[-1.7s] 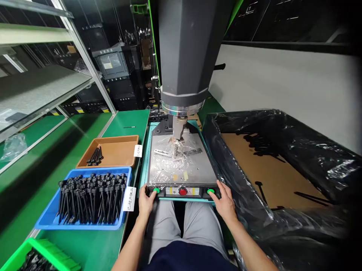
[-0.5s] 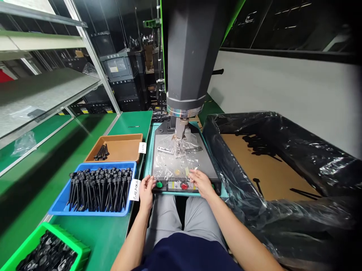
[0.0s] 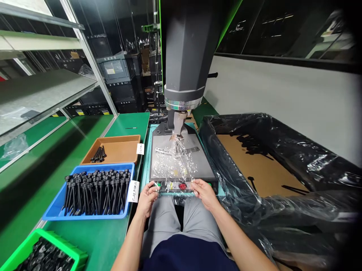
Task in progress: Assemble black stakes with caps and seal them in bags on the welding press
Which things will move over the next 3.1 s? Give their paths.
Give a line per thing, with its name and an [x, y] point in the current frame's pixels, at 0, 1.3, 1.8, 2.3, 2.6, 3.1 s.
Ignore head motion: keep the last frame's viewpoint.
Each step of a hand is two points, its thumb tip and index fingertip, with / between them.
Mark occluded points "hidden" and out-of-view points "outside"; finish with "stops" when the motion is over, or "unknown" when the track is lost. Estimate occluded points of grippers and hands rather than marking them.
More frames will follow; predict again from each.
clear plastic film: [174, 167] [177, 217] [175, 214] stops
black plastic stake: hidden [180, 142] [180, 142] [179, 138] [186, 150] [174, 178]
left hand: [158, 193]/[154, 181] [158, 219]/[153, 206] [153, 216]/[151, 209] [155, 212]/[155, 206] [164, 201]/[166, 195] [173, 187]/[174, 185]
right hand: [191, 183]/[192, 184] [195, 202]/[197, 200] [184, 144]/[185, 139] [177, 138]/[177, 137] [180, 152]/[182, 148] [179, 169]/[177, 164]

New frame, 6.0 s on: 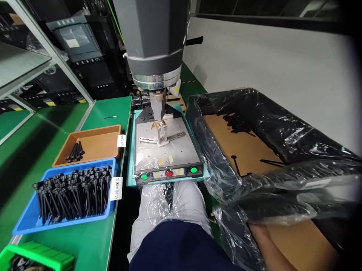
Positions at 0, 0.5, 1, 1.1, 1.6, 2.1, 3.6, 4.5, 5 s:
clear plastic film: [161, 199] [161, 199] [161, 199] [161, 199] [161, 199] [161, 199] [161, 199] [161, 199] [157, 180]
black plastic stake: hidden hidden hidden [197, 186] [159, 192] [160, 191] [160, 132] stops
small black cap: hidden hidden [141, 182] [147, 179] [154, 185] [156, 184] hidden hidden hidden

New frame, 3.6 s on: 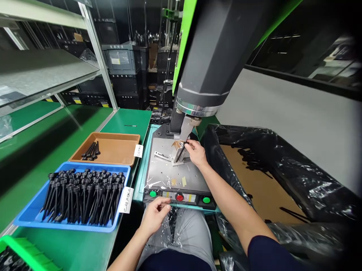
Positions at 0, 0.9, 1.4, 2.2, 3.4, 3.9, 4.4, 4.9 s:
clear plastic film: [169, 218] [169, 218] [167, 200] [176, 157] [179, 159] [178, 159] [174, 163] [174, 163]
left hand: [170, 205]/[171, 201] [159, 197]/[161, 194] [154, 171]/[148, 164] [153, 156]/[148, 149] [166, 135]/[162, 133] [164, 137]/[161, 135] [147, 145]/[144, 144] [148, 197]/[144, 187]
right hand: [185, 144]/[184, 142] [191, 154]/[189, 150] [183, 167]/[186, 167] [198, 147]/[202, 142] [197, 139]/[204, 138] [200, 139]/[203, 141] [212, 168]/[212, 166] [207, 202]/[216, 192]

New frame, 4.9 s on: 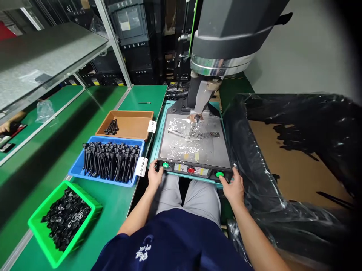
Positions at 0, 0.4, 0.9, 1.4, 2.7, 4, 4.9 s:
clear plastic film: [187, 138] [187, 138] [187, 138] [187, 138] [184, 167] [178, 176] [178, 176]
black plastic stake: [195, 123] [195, 123] [195, 123] [195, 123] [195, 123] [195, 123] [207, 133]
left hand: [161, 168]/[157, 159] [163, 165]/[157, 158] [163, 165]/[158, 158] [160, 164]/[158, 159] [171, 187]/[170, 185] unknown
right hand: [220, 176]/[232, 168] [220, 174]/[232, 166] [221, 174]/[231, 166] [221, 176]/[230, 169] [203, 182]/[201, 181] [204, 128]/[204, 123] [198, 136]/[201, 129]

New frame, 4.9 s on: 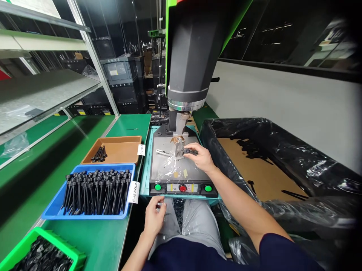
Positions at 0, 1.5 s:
black plastic stake: [191, 151] [164, 188]
left hand: [164, 203]/[165, 198] [103, 204]/[104, 200]
right hand: [184, 154]/[185, 148] [168, 188]/[168, 185]

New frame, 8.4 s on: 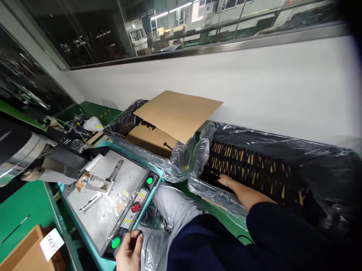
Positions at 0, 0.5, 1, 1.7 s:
small black cap: hidden [146, 230] [138, 224] [149, 221]
black plastic stake: hidden [213, 176] [197, 165] [154, 222]
right hand: [216, 167]/[221, 170] [210, 165]/[212, 167] [196, 169]/[193, 162] [154, 226]/[153, 221]

